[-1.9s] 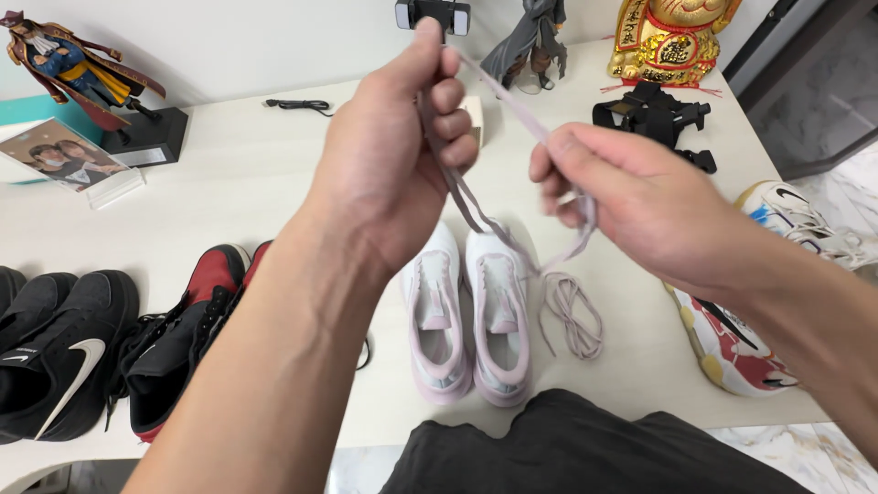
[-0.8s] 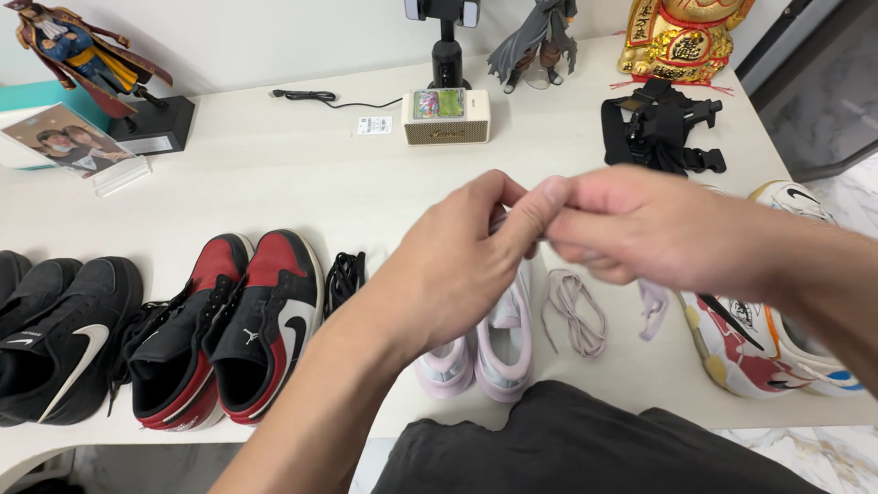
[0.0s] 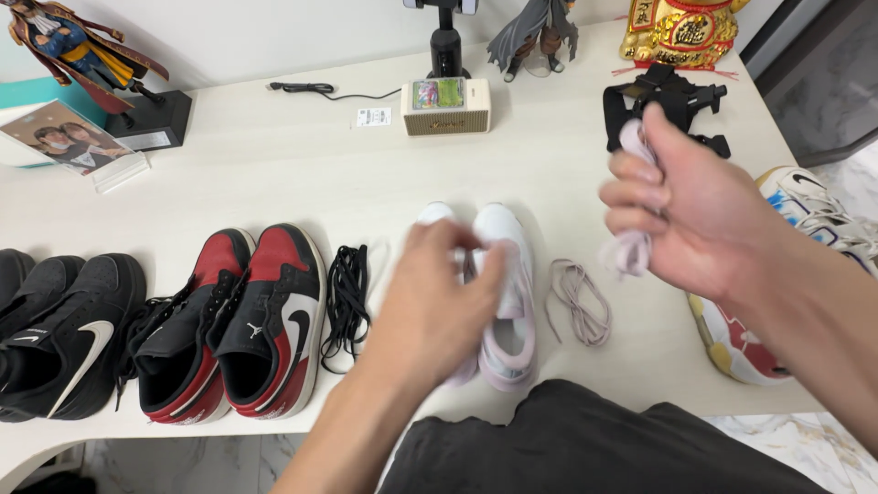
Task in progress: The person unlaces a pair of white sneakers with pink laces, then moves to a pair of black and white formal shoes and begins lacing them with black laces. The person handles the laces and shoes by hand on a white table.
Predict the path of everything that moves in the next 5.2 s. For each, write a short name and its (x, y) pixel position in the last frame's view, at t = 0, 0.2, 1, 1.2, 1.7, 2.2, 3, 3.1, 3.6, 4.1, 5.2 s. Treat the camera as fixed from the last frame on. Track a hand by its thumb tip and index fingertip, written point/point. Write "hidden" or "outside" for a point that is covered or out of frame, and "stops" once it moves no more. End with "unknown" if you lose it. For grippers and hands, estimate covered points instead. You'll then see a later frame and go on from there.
pink shoelace: (632, 220) (637, 263) (584, 267) (587, 264) (584, 256) (579, 273) (572, 280) stops
white and pink sneaker: (436, 226) (436, 226) (460, 277) (461, 274) (458, 271) (456, 271) (451, 275) (451, 276) (449, 289) stops
white and pink sneaker: (508, 299) (508, 299) (508, 299) (508, 299) (508, 299) (508, 299) (509, 270) (510, 273) (512, 289) stops
left hand: (505, 245)/(477, 250) (443, 296)/(393, 286) (457, 319)/(428, 295) (454, 318)/(429, 281) (451, 320)/(435, 279) (451, 317)/(433, 292) (441, 320)/(427, 288) (442, 319)/(426, 288) (333, 301)/(326, 287) (370, 341)/(300, 274) outside
right hand: (642, 112)/(636, 153) (632, 201)/(616, 220) (569, 298)/(603, 254) (575, 290)/(608, 248) (559, 313)/(569, 286) (583, 312)/(583, 280) (530, 312)/(551, 296) (530, 316)/(551, 297) (570, 298)/(580, 288) (558, 330)/(569, 240) outside/(237, 394)

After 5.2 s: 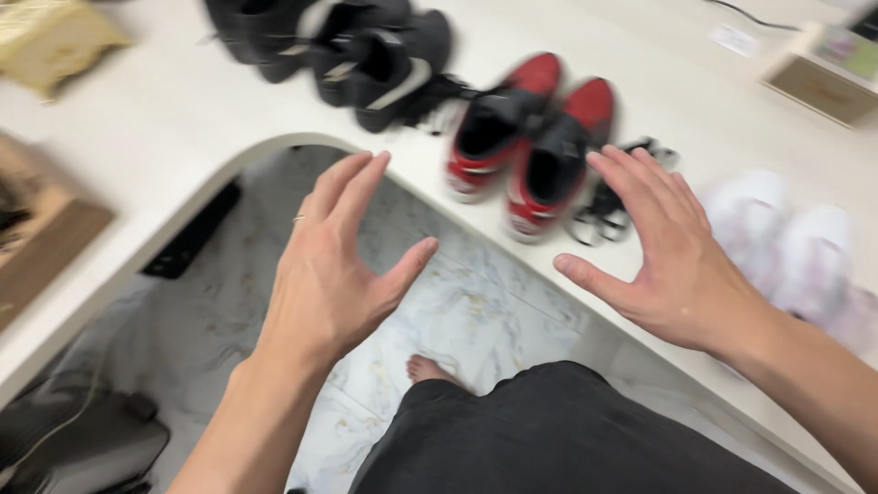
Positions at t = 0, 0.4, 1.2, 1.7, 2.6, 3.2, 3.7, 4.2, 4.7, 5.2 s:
white and pink sneaker: (748, 226) (748, 226) (748, 226) (748, 226) (748, 226) (748, 226) (691, 218) (728, 261) (777, 288) (818, 294)
white and pink sneaker: (812, 263) (812, 263) (812, 263) (812, 263) (812, 263) (812, 263) (744, 247) (769, 253) (795, 240) (738, 148)
red and black sneaker: (502, 123) (502, 123) (502, 123) (502, 123) (472, 134) (483, 145) (503, 157) (514, 160) (544, 176) (577, 187)
red and black sneaker: (562, 158) (562, 158) (562, 158) (562, 158) (533, 173) (531, 165) (546, 157) (558, 159) (591, 174) (606, 170)
bundle of flat black laces: (610, 206) (610, 206) (610, 206) (610, 206) (610, 206) (603, 174) (605, 190) (618, 194) (659, 207) (684, 190)
black Nike sneaker: (350, 48) (350, 48) (350, 48) (308, 19) outside stops
black Nike sneaker: (402, 71) (402, 71) (402, 71) (347, 66) (336, 22) stops
bundle of black laces: (442, 103) (442, 103) (442, 103) (442, 103) (442, 103) (442, 103) (442, 103) (442, 103) (442, 103) (413, 97)
left hand: (429, 251)/(379, 154) (190, 164)/(123, 85) outside (289, 55)/(277, 44) (373, 107)/(390, 80) (414, 123)/(449, 75) (440, 132)/(470, 84) (449, 134)/(480, 86) (476, 144)/(506, 95) (430, 67)/(436, 50)
right hand: (566, 267)/(596, 158) (348, 163)/(362, 76) (288, 63)/(330, 19) (317, 57)/(358, 36) (522, 144)/(544, 161) (514, 134)/(542, 162) (606, 166)/(617, 177) (627, 178)/(636, 194) (665, 204)/(675, 212) (634, 113)/(639, 132)

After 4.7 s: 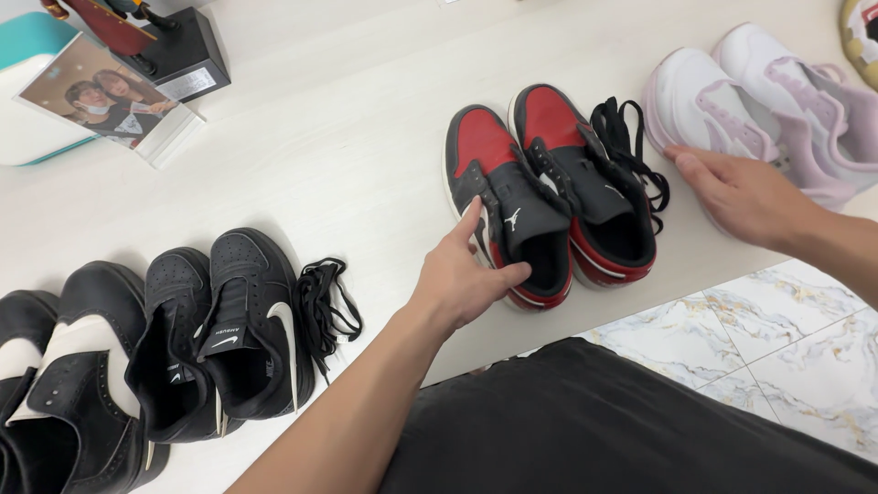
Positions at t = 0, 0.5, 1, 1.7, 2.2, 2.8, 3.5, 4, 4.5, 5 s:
white and pink sneaker: (713, 121) (724, 97) (724, 97) (724, 97) hidden hidden hidden hidden hidden hidden
red and black sneaker: (508, 206) (531, 207) stops
bundle of flat black laces: (631, 154) (628, 125) (628, 125) (628, 125) hidden hidden hidden hidden hidden hidden
black Nike sneaker: (173, 343) (173, 343) (182, 319) (252, 285) (287, 301) stops
black Nike sneaker: (255, 324) (255, 324) (270, 314) (329, 279) (342, 284) stops
bundle of black laces: (327, 306) (330, 305) (334, 305) (386, 247) (398, 247) (413, 247) stops
black and white dress shoe: (19, 357) (19, 357) (19, 357) (19, 357) outside (30, 398) (77, 429) (89, 429) stops
black and white dress shoe: (82, 377) (82, 377) (82, 377) (82, 377) (82, 377) (93, 383) (154, 374) (146, 366) (156, 363) (165, 363)
thin black shoelace: outside outside outside outside outside outside outside (4, 394) outside outside
thin black shoelace: outside outside outside outside outside outside outside (17, 393) outside (72, 489)
left hand: (527, 275)/(471, 200) (420, 260)/(388, 233) (236, 372)/(197, 362) (306, 341)/(284, 330) outside (57, 464)/(37, 458) (23, 490)/(32, 493) (32, 421)/outside outside outside
right hand: (686, 164)/(672, 154) (648, 137)/(642, 140) (328, 345)/(353, 301) (336, 304)/(381, 272) (263, 307)/(286, 280) (73, 457)/(131, 412) (140, 425)/(169, 377) (141, 416)/(166, 374) (138, 419)/(174, 372) (94, 433)/(121, 381)

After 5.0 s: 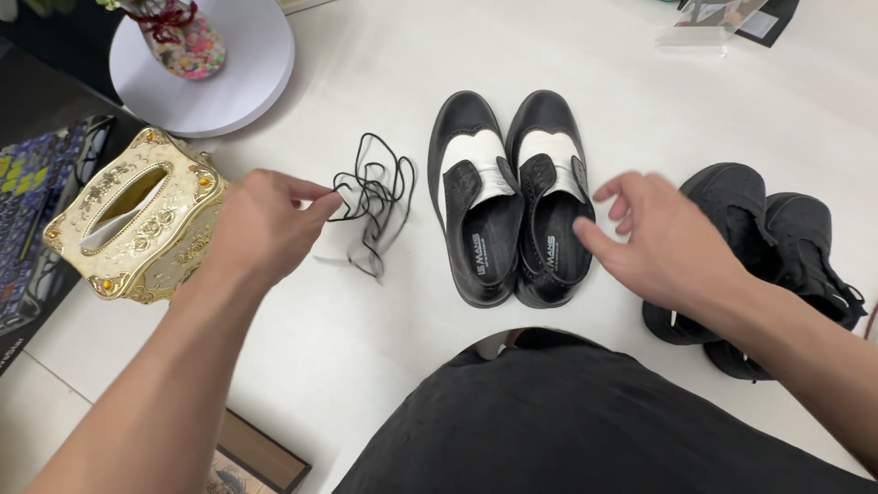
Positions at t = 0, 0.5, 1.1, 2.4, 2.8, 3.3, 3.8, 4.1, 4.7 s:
thin black shoelace: (359, 203) (373, 141) (350, 1) (582, 1) (496, 65) (450, 160) (540, 44) outside (573, 15)
left hand: (337, 193)/(327, 190) (341, 135)/(335, 126) (108, 63)/(134, 121) outside/(414, 21) (179, 94)/(158, 117) (128, 190)/(135, 239) outside outside (414, 144)/(424, 148)
right hand: (575, 226)/(602, 201) (406, 164)/(398, 115) outside/(722, 2) (773, 86)/(754, 94) outside/(851, 117) (851, 67)/(829, 71) (843, 1)/(830, 9) (726, 44)/(715, 54) (607, 118)/(623, 94)

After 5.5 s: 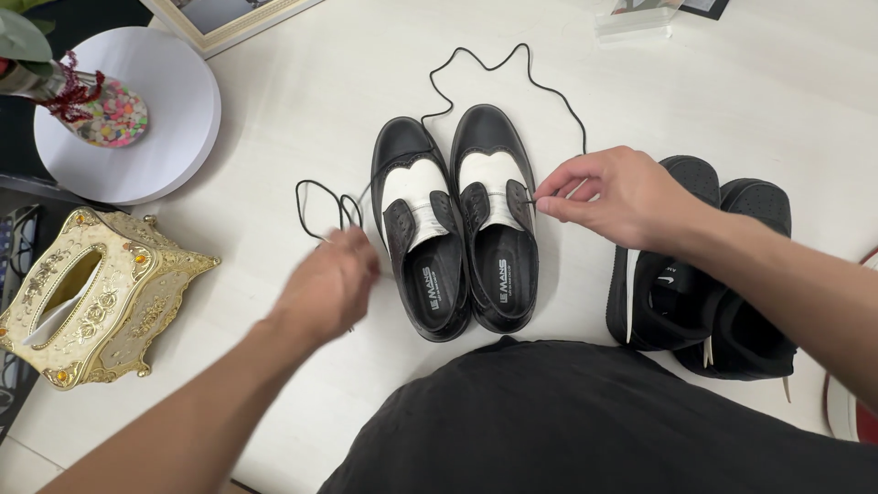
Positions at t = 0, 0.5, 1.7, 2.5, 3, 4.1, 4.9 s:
black and white dress shoe: (495, 217) (495, 217) (496, 227) (501, 220) (501, 220) (500, 229) (511, 234)
left hand: (366, 270)/(369, 270) (448, 186)/(447, 184) (448, 207)/(452, 200) (458, 200)/(457, 199) (457, 198)/(459, 202) (465, 221)/(462, 205) (483, 213)/(458, 195)
right hand: (540, 203)/(545, 203) (533, 190)/(531, 194) (533, 206)/(537, 199) (531, 197)/(527, 185) (529, 199)/(521, 189) (521, 210)/(519, 201) (519, 211)/(526, 198)

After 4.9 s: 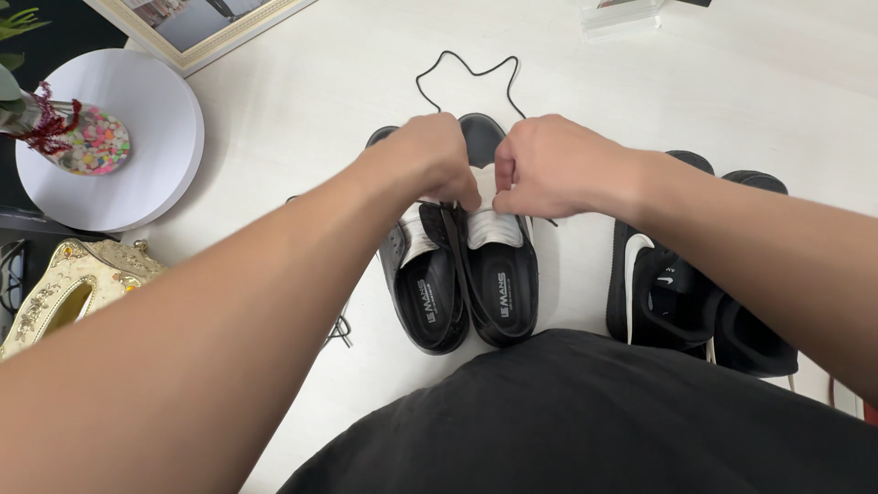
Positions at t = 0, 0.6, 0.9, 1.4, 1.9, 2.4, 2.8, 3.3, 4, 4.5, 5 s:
thin black shoelace: (475, 73) (476, 113) (477, 126) (467, 126) (478, 115) (480, 98) (489, 122) (485, 149) (482, 144) (508, 128) (470, 162)
left hand: (467, 210)/(441, 192) (479, 99)/(481, 109) (485, 54)/(493, 67) (401, 148)/(405, 180) (407, 149)/(403, 141) (426, 144)/(422, 131) (423, 154)/(413, 135) (455, 195)/(433, 192) (466, 215)/(457, 218) (451, 76)/(461, 110) unknown
right hand: (503, 206)/(509, 193) (495, 120)/(485, 114) (492, 105)/(480, 93) (544, 152)/(528, 153) (530, 156)/(546, 157) (498, 121)/(489, 130) (512, 182)/(506, 172) (527, 204)/(542, 149) (505, 192)/(514, 213) (624, 7)/(595, 48) outside

